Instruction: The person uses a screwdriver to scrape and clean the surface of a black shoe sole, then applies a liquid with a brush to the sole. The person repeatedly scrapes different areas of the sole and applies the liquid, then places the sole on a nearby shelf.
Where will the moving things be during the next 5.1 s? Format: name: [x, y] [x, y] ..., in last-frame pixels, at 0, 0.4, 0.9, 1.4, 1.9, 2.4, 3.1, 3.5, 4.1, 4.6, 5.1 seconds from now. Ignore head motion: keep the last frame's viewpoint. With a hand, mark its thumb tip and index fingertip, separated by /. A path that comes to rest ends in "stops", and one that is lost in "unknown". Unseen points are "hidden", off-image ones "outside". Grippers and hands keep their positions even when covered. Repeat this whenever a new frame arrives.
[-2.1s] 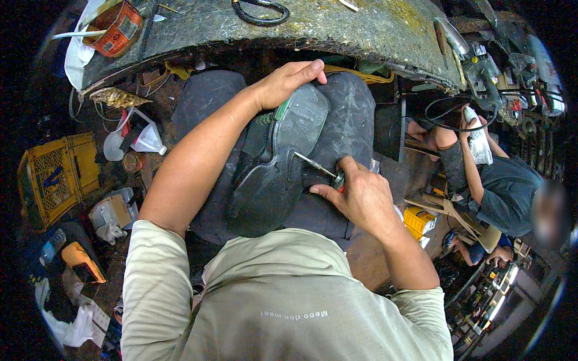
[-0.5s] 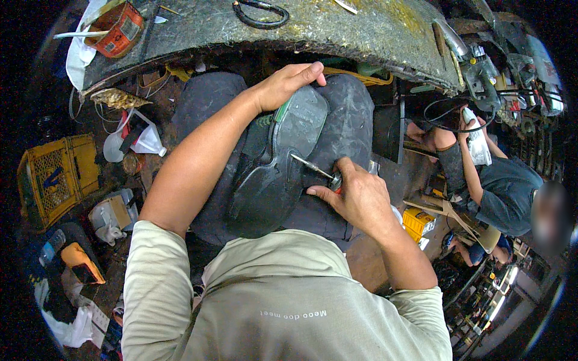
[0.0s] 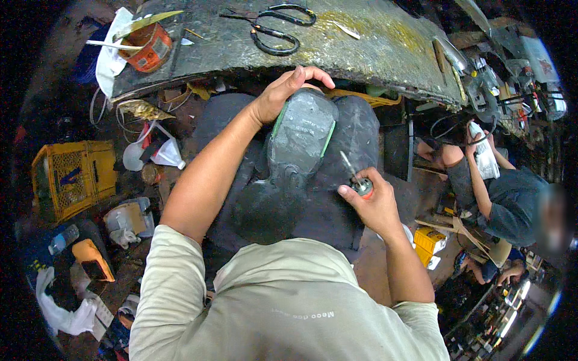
black shoe with green accents: [289, 164] [285, 161] [297, 9] outside outside [271, 51] [245, 120] [261, 137] [214, 168] [217, 158] [219, 158]
orange-handled screwdriver tool: [362, 186] [366, 182] [401, 188] [397, 185] [424, 173] [464, 165] [495, 165] [507, 159] stops
black shoe with green accents: hidden hidden hidden hidden hidden hidden hidden hidden [496, 22] [498, 66] [496, 69]
right hand: [338, 190]/[357, 178] [345, 185]/[359, 178] [406, 179]/[407, 156] [398, 183]/[396, 170] [438, 170]/[428, 157] [469, 168]/[464, 163] [503, 166]/[499, 155] [479, 68]/[473, 57] [514, 46]/[493, 28] [503, 134]/[492, 96] [502, 137]/[491, 98]

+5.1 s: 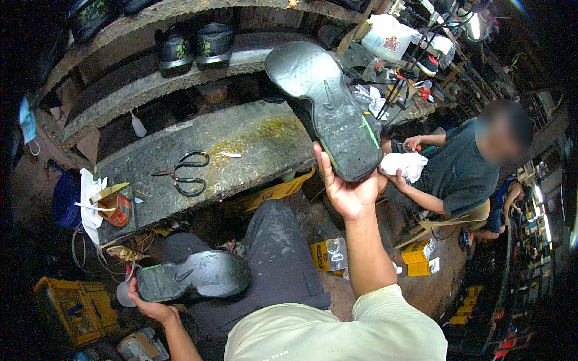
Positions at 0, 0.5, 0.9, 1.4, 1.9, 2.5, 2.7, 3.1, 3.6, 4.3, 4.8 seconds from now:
black shoe with green accents: [191, 278] [191, 278] [191, 278] [190, 274] [181, 123] [195, 139] [190, 141] [189, 139] [204, 144] [204, 158] [204, 158]
black shoe with green accents: [325, 110] [321, 117] [326, 125] [329, 132] [339, 156] [332, 172] [315, 181] [311, 186] [310, 186] [268, 242] [261, 258]
left hand: [127, 294]/[134, 277] [127, 296]/[133, 278] [127, 294]/[131, 277] [122, 293]/[125, 274] [129, 146]/[114, 144] [174, 141]/[147, 143] [175, 140]/[142, 143] [182, 141]/[137, 142] [222, 163]/[162, 151] [242, 213]/[238, 198] [244, 230]/[241, 207]
right hand: [371, 148]/[342, 130] [365, 155]/[338, 140] [361, 163]/[337, 149] [366, 169]/[343, 155] [378, 188]/[355, 174] [368, 213]/[338, 196] [349, 219]/[324, 207] [347, 220]/[321, 208] [347, 222]/[321, 212] [304, 280]/[298, 296] [296, 256]/[277, 248]

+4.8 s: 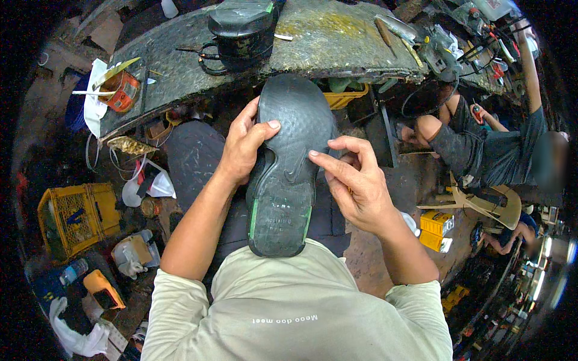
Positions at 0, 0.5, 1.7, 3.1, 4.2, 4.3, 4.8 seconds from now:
black shoe with green accents: [289, 165] [291, 164] [303, 166] [289, 164] [295, 156] [296, 154] [272, 159]
left hand: [276, 124]/[278, 97] [281, 129]/[278, 94] [304, 122]/[292, 100] [286, 119]/[287, 100] [286, 113]/[283, 103] [288, 114]/[284, 104] [268, 114]/[275, 110]
right hand: [334, 175]/[313, 157] [326, 196]/[305, 180] [327, 156]/[339, 159] [311, 166]/[329, 164] [322, 129]/[334, 131] [311, 127]/[322, 130] [271, 90]/[283, 91]

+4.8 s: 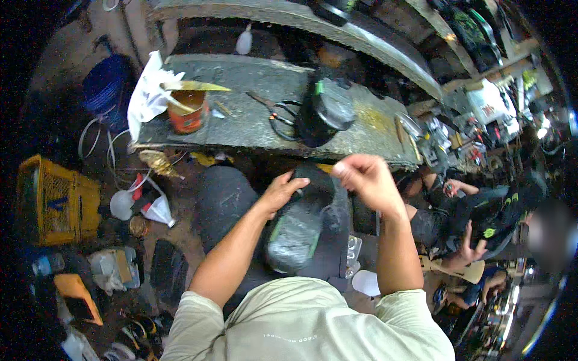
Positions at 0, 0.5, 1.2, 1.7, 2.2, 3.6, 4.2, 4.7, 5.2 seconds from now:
black shoe with green accents: [300, 218] [289, 220] [205, 227] [198, 241] [193, 246] [176, 217] [188, 226] stops
small white pointed applicator strip: hidden [338, 123] [328, 158] [211, 96] hidden [208, 213] [215, 214] [212, 220] [216, 200]
left hand: [307, 181]/[308, 177] [301, 184]/[301, 184] [179, 207]/[167, 186] [184, 255]/[182, 218] [178, 262]/[188, 226] [139, 226]/[161, 177] [153, 239]/[174, 182] [152, 237]/[176, 184] [152, 236]/[170, 184]
right hand: [335, 171]/[338, 172] [343, 128]/[345, 125] [337, 162]/[332, 155] [218, 100]/[218, 93] [199, 95]/[200, 91] [234, 215]/[223, 200] [240, 211]/[230, 200] [237, 214]/[227, 206] [240, 196]/[233, 184]

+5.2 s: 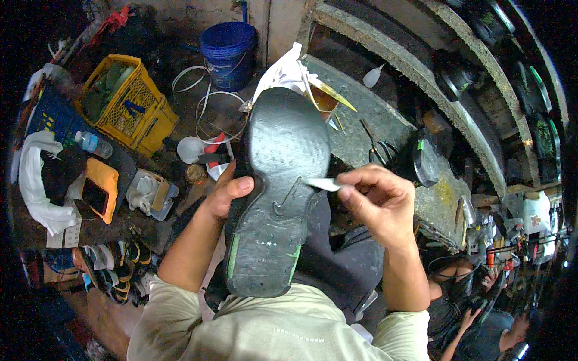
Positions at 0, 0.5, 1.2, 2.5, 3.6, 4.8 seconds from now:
black shoe with green accents: [278, 192] [234, 187] [234, 181] [256, 185] [252, 186] [237, 183]
small white pointed applicator strip: [323, 184] [330, 101] [337, 102] [300, 179] [339, 130] [331, 108]
left hand: [247, 181]/[276, 154] [203, 176]/[234, 161] [205, 161]/[231, 154] [221, 176]/[259, 145] [214, 178]/[252, 152] [205, 161]/[232, 154]
right hand: [343, 191]/[342, 180] [336, 104]/[341, 102] [344, 107]/[349, 107] [323, 182]/[323, 178] [352, 139]/[352, 138] [342, 109]/[346, 108]

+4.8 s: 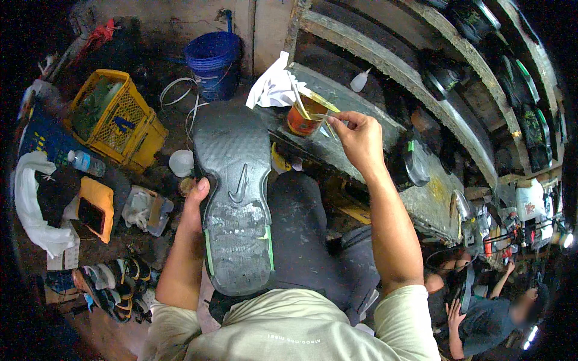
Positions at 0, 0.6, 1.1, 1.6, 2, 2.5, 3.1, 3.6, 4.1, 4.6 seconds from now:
black shoe with green accents: [235, 197] [238, 198] [247, 204] [247, 206] [248, 208] [251, 209] [263, 211] [253, 203] [317, 224] [349, 253]
small white pointed applicator strip: [322, 116] [329, 122] [291, 201] [284, 211] [292, 201] [289, 219] [298, 228] [454, 183] [434, 194] [434, 194]
left hand: [202, 178]/[227, 169] [204, 175]/[230, 164] [210, 192]/[248, 165] [211, 199]/[247, 167] [210, 198]/[248, 170] [217, 197]/[252, 168] [232, 199]/[260, 169] [216, 185]/[252, 175] [313, 215]/[315, 207] [358, 243]/[346, 234]
right hand: [333, 118]/[337, 116] [343, 134]/[344, 131] [314, 208]/[310, 190] [321, 218]/[307, 201] [324, 214]/[312, 196] [316, 226]/[312, 220] [325, 233]/[322, 229] [452, 195]/[450, 194] [456, 244]/[457, 246] [482, 262]/[485, 260]

